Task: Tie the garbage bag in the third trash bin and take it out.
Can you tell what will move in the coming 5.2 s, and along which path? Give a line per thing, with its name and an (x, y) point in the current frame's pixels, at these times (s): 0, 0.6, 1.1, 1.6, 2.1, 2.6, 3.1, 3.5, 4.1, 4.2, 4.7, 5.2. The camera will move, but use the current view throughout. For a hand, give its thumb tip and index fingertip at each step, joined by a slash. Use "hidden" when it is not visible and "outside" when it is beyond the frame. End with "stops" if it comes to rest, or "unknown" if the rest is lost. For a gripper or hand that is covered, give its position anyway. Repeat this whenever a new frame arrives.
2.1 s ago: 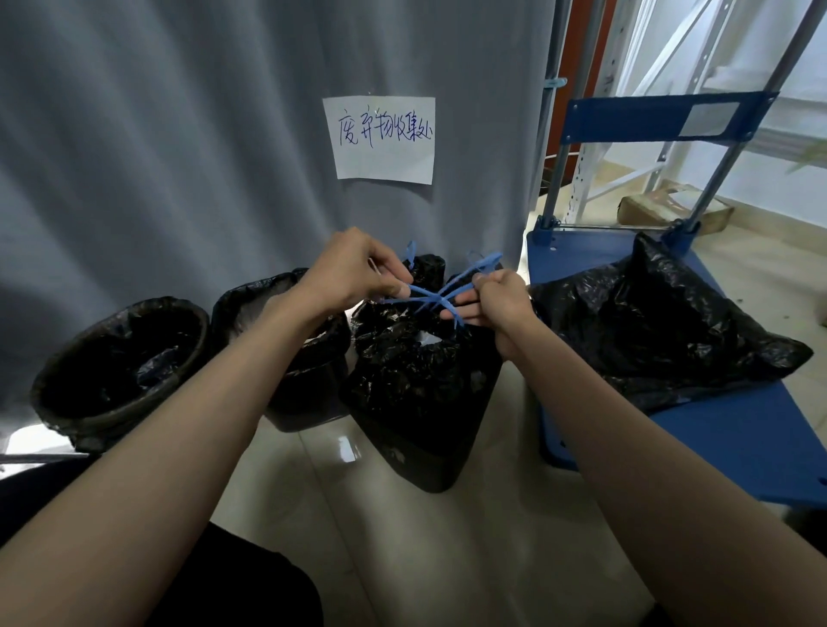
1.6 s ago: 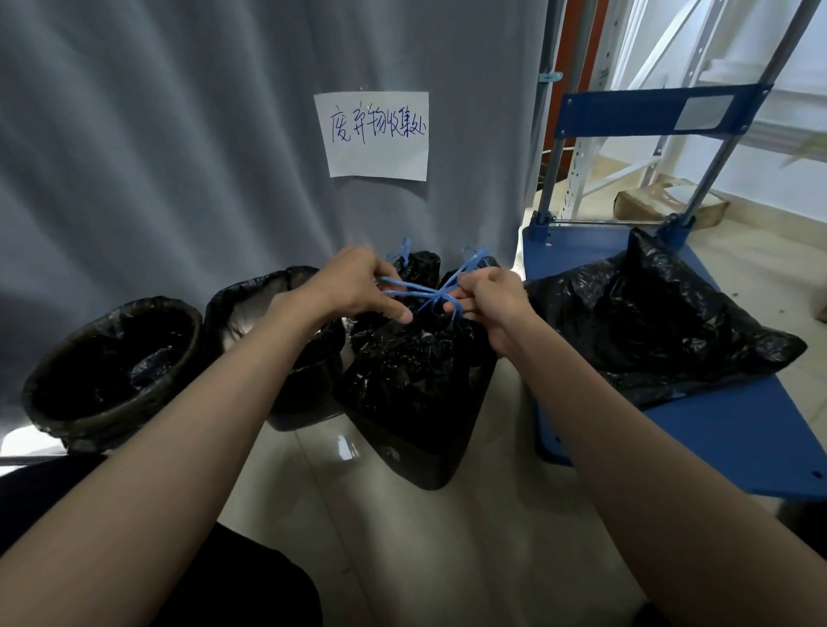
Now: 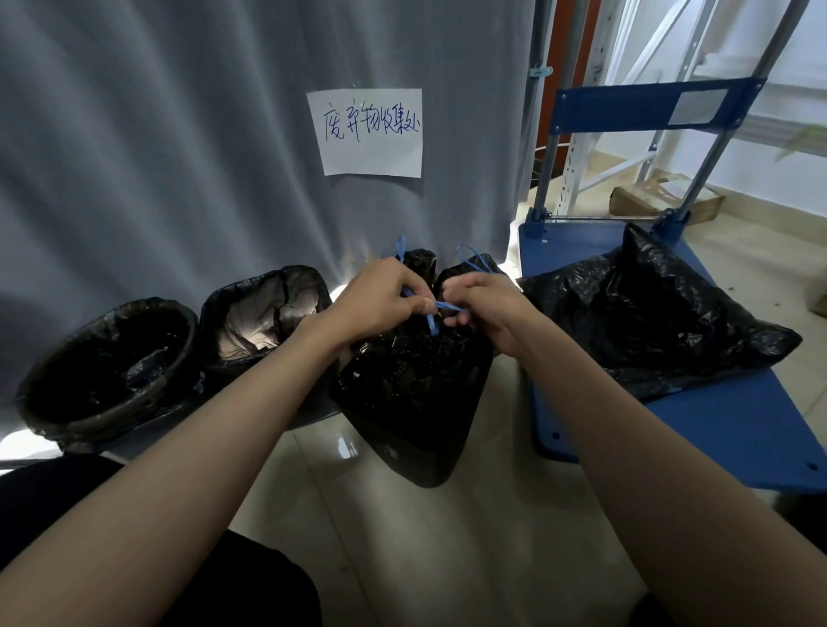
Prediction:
filled black garbage bag with blue drawstring: (413, 362) (411, 353) (408, 356) (407, 357) (403, 356) (403, 367) (400, 369) (404, 367) (402, 379) (401, 377) (406, 384) (406, 389)
left hand: (435, 305)/(437, 304) (413, 280)/(416, 281) (407, 284)/(414, 296) (411, 285)/(424, 292) (385, 276)/(395, 281) (331, 308)/(354, 301) (381, 268)/(362, 254) (372, 272)/(329, 242) (392, 334)/(386, 329) (391, 325)/(383, 327) (417, 356)/(393, 346) (404, 340)/(412, 342)
right hand: (447, 299)/(442, 296) (430, 284)/(431, 303) (448, 306)/(447, 299) (415, 306)/(425, 301) (438, 310)/(446, 328) (497, 401)/(502, 414) (398, 313)/(427, 335) (459, 299)/(466, 329) (434, 370)/(448, 352) (438, 360)/(450, 350) (436, 339)/(441, 355) (439, 360)/(445, 376)

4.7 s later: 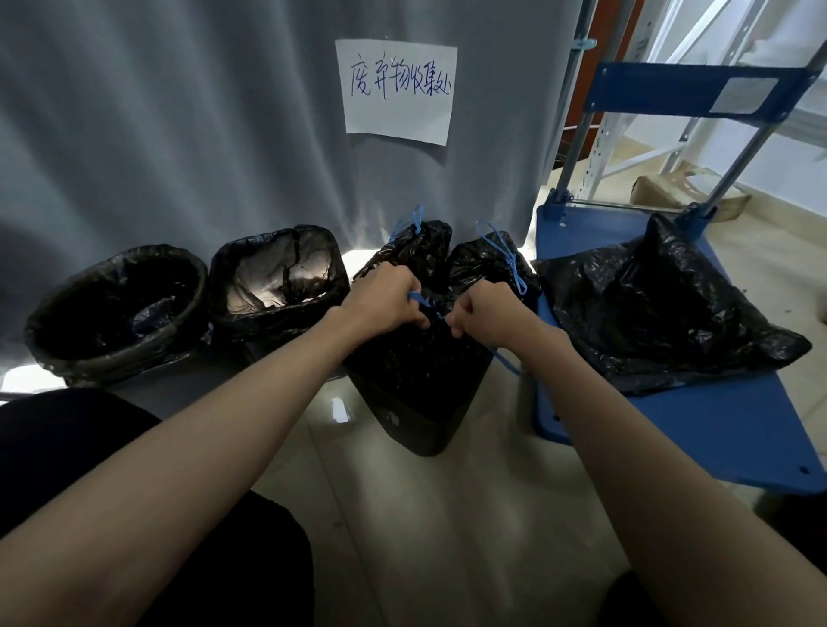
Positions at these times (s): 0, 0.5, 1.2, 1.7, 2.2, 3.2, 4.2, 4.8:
filled black garbage bag with blue drawstring: (417, 353) (417, 357) (414, 346) (414, 346) (418, 344) (446, 358) (434, 360) (432, 360)
left hand: (430, 326)/(407, 313) (418, 309)/(426, 311) (411, 299)/(403, 304) (434, 251)/(426, 250) (439, 292)/(434, 286) (470, 281)/(458, 285) (458, 307)/(462, 315) (449, 305)/(437, 301)
right hand: (452, 311)/(455, 327) (454, 331)/(460, 347) (441, 255)/(426, 274) (426, 284)/(418, 289) (460, 272)/(445, 277) (465, 275)/(457, 286) (484, 284)/(480, 285) (450, 318)/(464, 313)

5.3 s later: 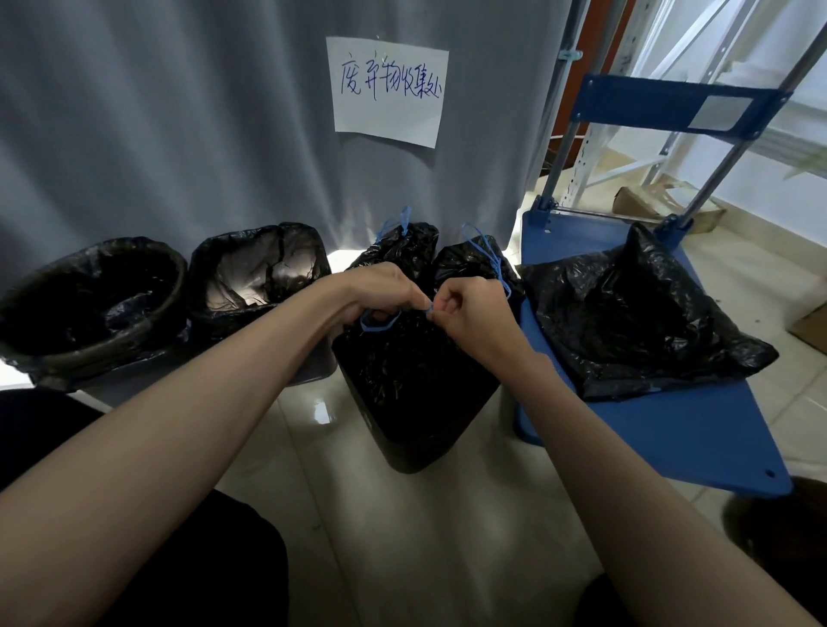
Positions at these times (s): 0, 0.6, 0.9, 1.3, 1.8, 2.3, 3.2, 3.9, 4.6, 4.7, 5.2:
filled black garbage bag with blue drawstring: (412, 362) (411, 363) (413, 365) (415, 362) (415, 362) (412, 348) (432, 220) (481, 210) (455, 244) (463, 249) (456, 273)
left hand: (427, 305)/(428, 316) (425, 289)/(419, 291) (427, 287)/(423, 292) (437, 331)/(435, 303) (412, 300)/(423, 307) (412, 280)/(418, 267) (444, 8)/(446, 9) (484, 86)/(487, 82) (442, 145)/(443, 139) (449, 160)/(455, 151) (449, 206)/(452, 207)
right hand: (435, 312)/(439, 316) (441, 332)/(448, 332) (444, 335)/(449, 338) (453, 311)/(461, 314) (443, 327)/(445, 315) (442, 300)/(444, 291) (499, 48)/(496, 33) (520, 106)/(519, 101) (482, 149)/(475, 154) (491, 159)/(487, 162) (483, 216)/(480, 210)

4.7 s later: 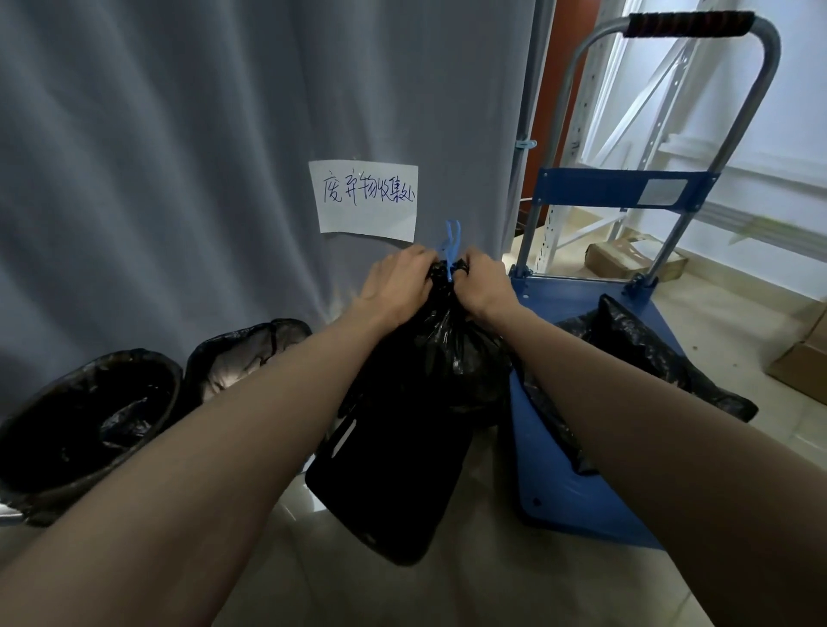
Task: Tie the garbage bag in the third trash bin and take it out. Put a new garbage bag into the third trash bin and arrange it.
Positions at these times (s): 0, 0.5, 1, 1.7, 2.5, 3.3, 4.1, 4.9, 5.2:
filled black garbage bag with blue drawstring: (445, 359) (441, 374) (445, 392) (440, 397) (429, 375) stops
empty black garbage bag: (620, 368) (620, 368) (620, 368) (620, 368) (620, 368) (619, 374) (511, 340) (373, 419) (381, 434)
left hand: (425, 274)/(429, 264) (429, 306)/(433, 305) (438, 353)/(442, 345) (432, 359)/(435, 356) (588, 388)/(578, 361) (604, 411)/(600, 410) (461, 301)/(457, 294) (369, 325)/(371, 321) (404, 357)/(390, 358)
right hand: (463, 269)/(459, 271) (462, 313)/(458, 306) (458, 365)/(456, 345) (452, 374)/(444, 348) (637, 397)/(641, 366) (652, 440)/(650, 419) (599, 335)/(589, 336) (363, 384)/(363, 345) (423, 361)/(441, 349)

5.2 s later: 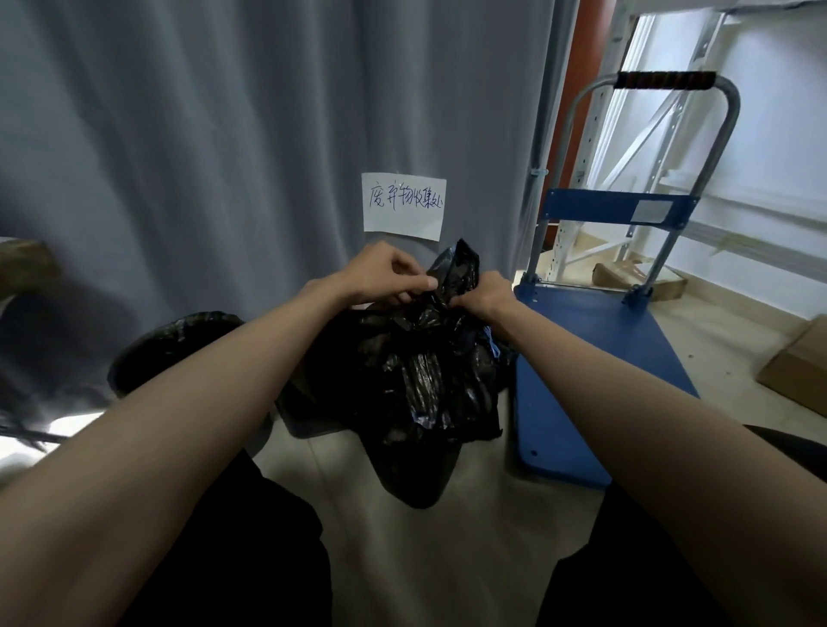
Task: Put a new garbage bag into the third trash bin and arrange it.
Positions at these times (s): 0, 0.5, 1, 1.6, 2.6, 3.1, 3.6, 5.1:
empty black garbage bag: (413, 362) (434, 376) (434, 362) (409, 388) (416, 390) (424, 391) (423, 390) (416, 403)
left hand: (438, 284)/(427, 289) (398, 347)/(390, 335) (427, 298)/(435, 281) (397, 387)/(390, 381) (397, 370)/(398, 366) (405, 347)/(411, 344) (397, 340)/(410, 323) (381, 360)/(387, 350)
right hand: (449, 301)/(462, 297) (468, 305)/(459, 303) (463, 316)/(464, 309) (435, 389)/(435, 352) (439, 368)/(445, 363) (455, 355)/(455, 344) (468, 350)/(470, 346) (461, 377)/(471, 379)

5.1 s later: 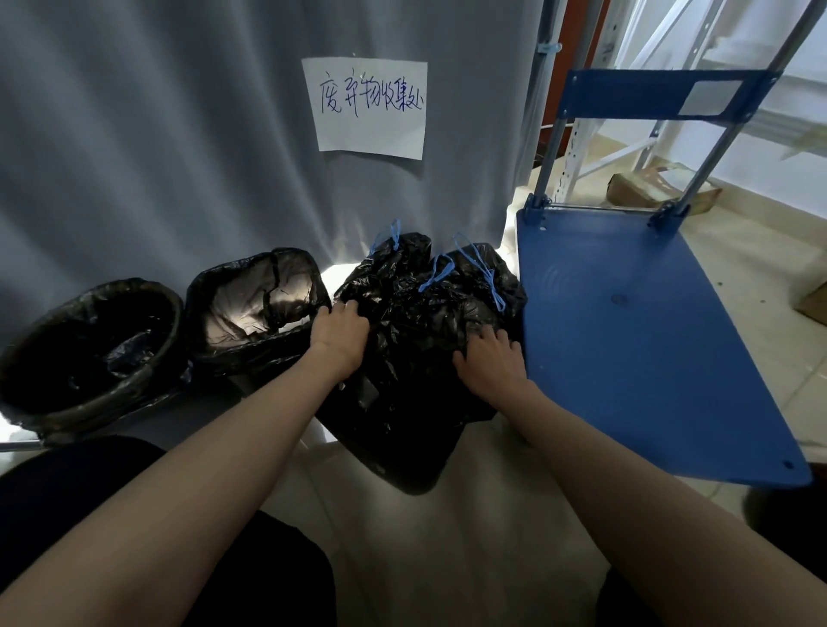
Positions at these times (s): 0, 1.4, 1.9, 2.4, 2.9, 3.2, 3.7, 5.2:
empty black garbage bag: (403, 381) (397, 394) (394, 394) (399, 391) (400, 395) (401, 397) stops
left hand: (353, 335)/(360, 319) (328, 405)/(329, 398) (313, 424)/(297, 414) (326, 443)/(300, 412) (329, 435)/(335, 441) (329, 448)/(330, 447) (325, 463)/(321, 462) (366, 380)/(367, 332)
right hand: (458, 351)/(471, 350) (464, 415)/(459, 408) (486, 420)/(480, 418) (451, 434)/(471, 429) (448, 445)/(437, 433) (472, 448)/(453, 438) (477, 477)/(462, 478) (441, 375)/(452, 344)

